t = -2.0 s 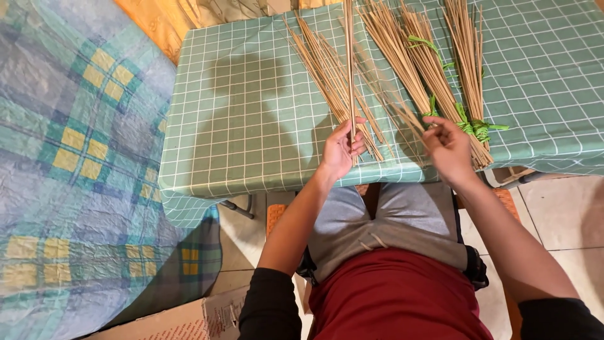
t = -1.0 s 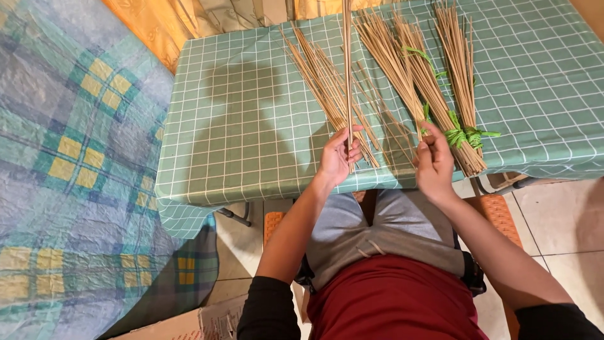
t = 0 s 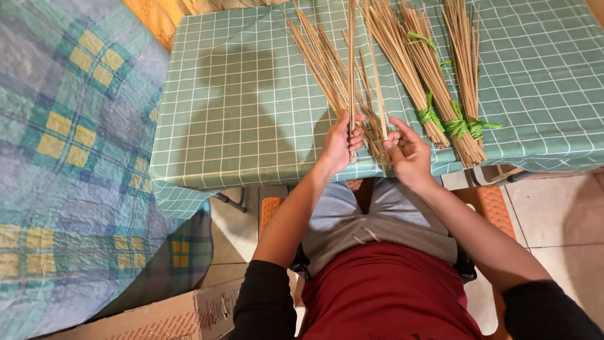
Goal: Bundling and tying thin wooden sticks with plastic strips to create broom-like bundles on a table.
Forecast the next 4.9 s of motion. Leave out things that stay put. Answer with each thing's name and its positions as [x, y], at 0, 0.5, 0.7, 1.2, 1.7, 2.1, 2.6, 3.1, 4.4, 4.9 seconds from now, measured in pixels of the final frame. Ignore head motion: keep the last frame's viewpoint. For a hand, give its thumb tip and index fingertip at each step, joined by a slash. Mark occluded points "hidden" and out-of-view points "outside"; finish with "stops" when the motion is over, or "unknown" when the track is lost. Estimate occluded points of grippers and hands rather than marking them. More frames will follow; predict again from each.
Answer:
untied bunch of thin wooden sticks: [352, 71] [348, 74] [351, 74] [342, 76] [341, 76] [329, 76] [338, 75] [352, 72] [337, 76] [333, 73]
thin wooden stick: [377, 85] [346, 90] [349, 91] hidden hidden hidden hidden hidden hidden hidden
thin wooden stick: hidden hidden hidden [360, 110] [360, 110] [360, 110] [363, 112] [351, 93] hidden hidden
thin wooden stick: hidden hidden hidden hidden hidden hidden hidden hidden [391, 97] [376, 89]
left hand: [348, 112]/[363, 118] [351, 111]/[367, 122] [363, 118]/[367, 127] [360, 114]/[362, 121] [352, 116]/[358, 119] [329, 110]/[348, 126] [336, 111]/[350, 131] [362, 117]/[359, 128] [338, 113]/[350, 128] [337, 112]/[349, 126]
right hand: [384, 144]/[392, 117] [372, 150]/[386, 120] [367, 157]/[371, 135] [360, 177]/[361, 159] [351, 166]/[358, 154] [356, 168]/[366, 158] [381, 153]/[379, 133] [352, 151]/[358, 140] [403, 130]/[403, 128] [385, 131]/[377, 112]

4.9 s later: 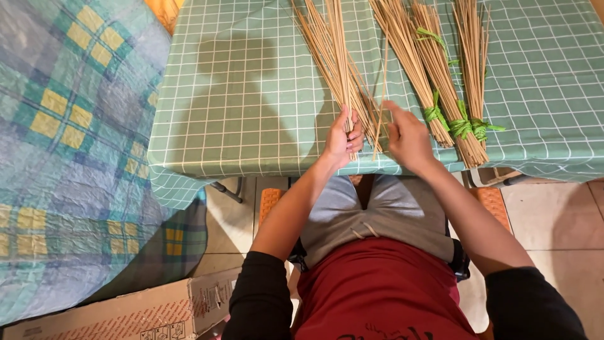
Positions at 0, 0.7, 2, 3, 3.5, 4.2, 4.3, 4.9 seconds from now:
thin wooden stick: [384, 83] [408, 78] [322, 75] hidden hidden hidden hidden hidden
left hand: [343, 104]/[355, 119] [343, 104]/[355, 120] [357, 119]/[356, 115] [358, 124]/[357, 118] [357, 124]/[358, 117] [341, 104]/[359, 116] [338, 104]/[360, 117] [349, 105]/[359, 120]
right hand: [390, 126]/[384, 107] [409, 117]/[416, 92] [371, 147]/[374, 138] [419, 121]/[412, 105] [420, 131]/[408, 117] [415, 126]/[409, 145] [415, 128]/[412, 147] [396, 137]/[396, 134]

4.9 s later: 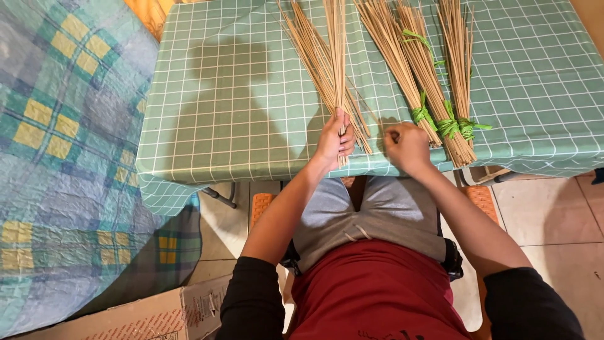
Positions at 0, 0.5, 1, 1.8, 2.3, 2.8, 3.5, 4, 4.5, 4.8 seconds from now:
untied bunch of thin wooden sticks: [338, 70] [332, 68] [324, 65] [331, 68] [330, 70] [332, 71] [334, 70] [327, 70] [329, 71] [324, 74]
thin wooden stick: [363, 99] [387, 85] [328, 70] hidden hidden hidden hidden hidden hidden hidden
thin wooden stick: hidden hidden hidden hidden hidden [358, 82] [335, 81] hidden hidden hidden
left hand: [336, 108]/[347, 123] [339, 107]/[347, 119] [336, 108]/[343, 129] [329, 110]/[344, 127] [327, 109]/[342, 129] [327, 109]/[342, 129] [345, 111]/[351, 132] [333, 108]/[344, 130] [320, 107]/[342, 129] [320, 107]/[341, 130]
right hand: [384, 138]/[385, 135] [389, 127]/[396, 104] [344, 158]/[350, 152] [341, 164]/[349, 159] [360, 130]/[369, 124] [397, 126]/[397, 125] [342, 155]/[343, 155] [347, 161]/[356, 152] [346, 176]/[356, 151] [341, 181]/[352, 156]

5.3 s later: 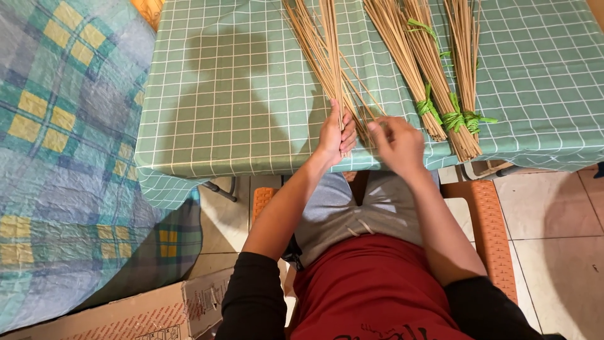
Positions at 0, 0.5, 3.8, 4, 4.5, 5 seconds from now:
left hand: [329, 99]/[346, 122] [331, 100]/[346, 123] [355, 104]/[348, 130] [354, 103]/[352, 131] [327, 96]/[350, 117] [324, 99]/[348, 117]
right hand: [368, 127]/[376, 126] [386, 134]/[386, 132] unknown

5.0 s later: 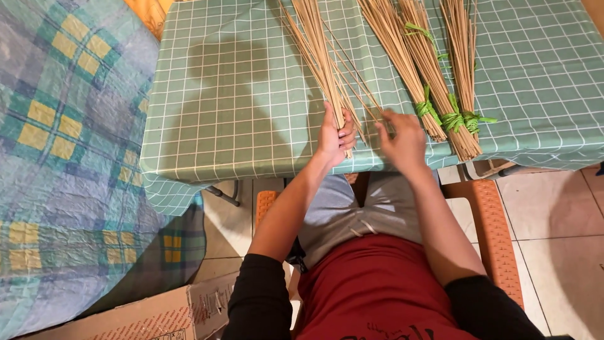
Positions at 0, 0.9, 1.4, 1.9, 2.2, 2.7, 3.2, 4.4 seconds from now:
thin wooden stick: hidden hidden [365, 96] [365, 96] [365, 96] [362, 98] [367, 93] [321, 82]
left hand: [323, 103]/[347, 120] [345, 104]/[352, 118] [332, 102]/[345, 127] [320, 105]/[342, 125] [328, 103]/[347, 125] [330, 103]/[347, 124] [329, 105]/[345, 125] [349, 103]/[351, 129]
right hand: [373, 127]/[381, 120] [359, 145]/[363, 127] [340, 162]/[347, 149] [349, 160]/[355, 145] [348, 165]/[356, 143] [367, 136]/[368, 132] [386, 127]/[388, 124] [350, 149]/[351, 141]

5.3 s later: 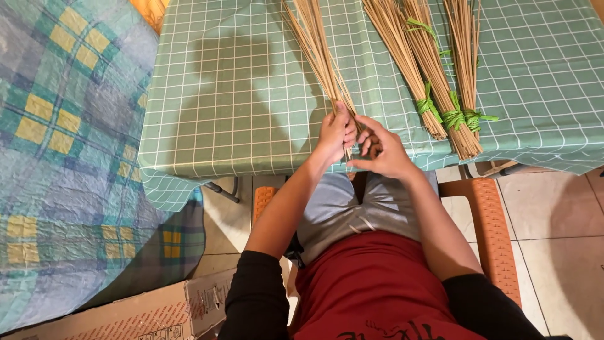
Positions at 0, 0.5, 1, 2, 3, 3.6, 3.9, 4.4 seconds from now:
untied bunch of thin wooden sticks: [324, 62] [333, 61] [336, 62] [322, 59] [329, 61] [323, 63] [308, 60] [335, 59]
thin wooden stick: hidden hidden hidden [351, 78] [328, 74] [311, 74] hidden hidden
left hand: [338, 98]/[346, 123] [339, 99]/[352, 121] [339, 99]/[354, 122] [322, 99]/[346, 119] [360, 107]/[353, 117] [356, 108]/[349, 117] [336, 98]/[341, 114] [345, 99]/[351, 117]
right hand: [350, 167]/[357, 117] [346, 163]/[364, 109] [351, 159]/[357, 116] [374, 116]/[374, 113] [352, 139]/[350, 133] [350, 144]/[362, 134] [348, 158]/[358, 135] [349, 152]/[361, 152]

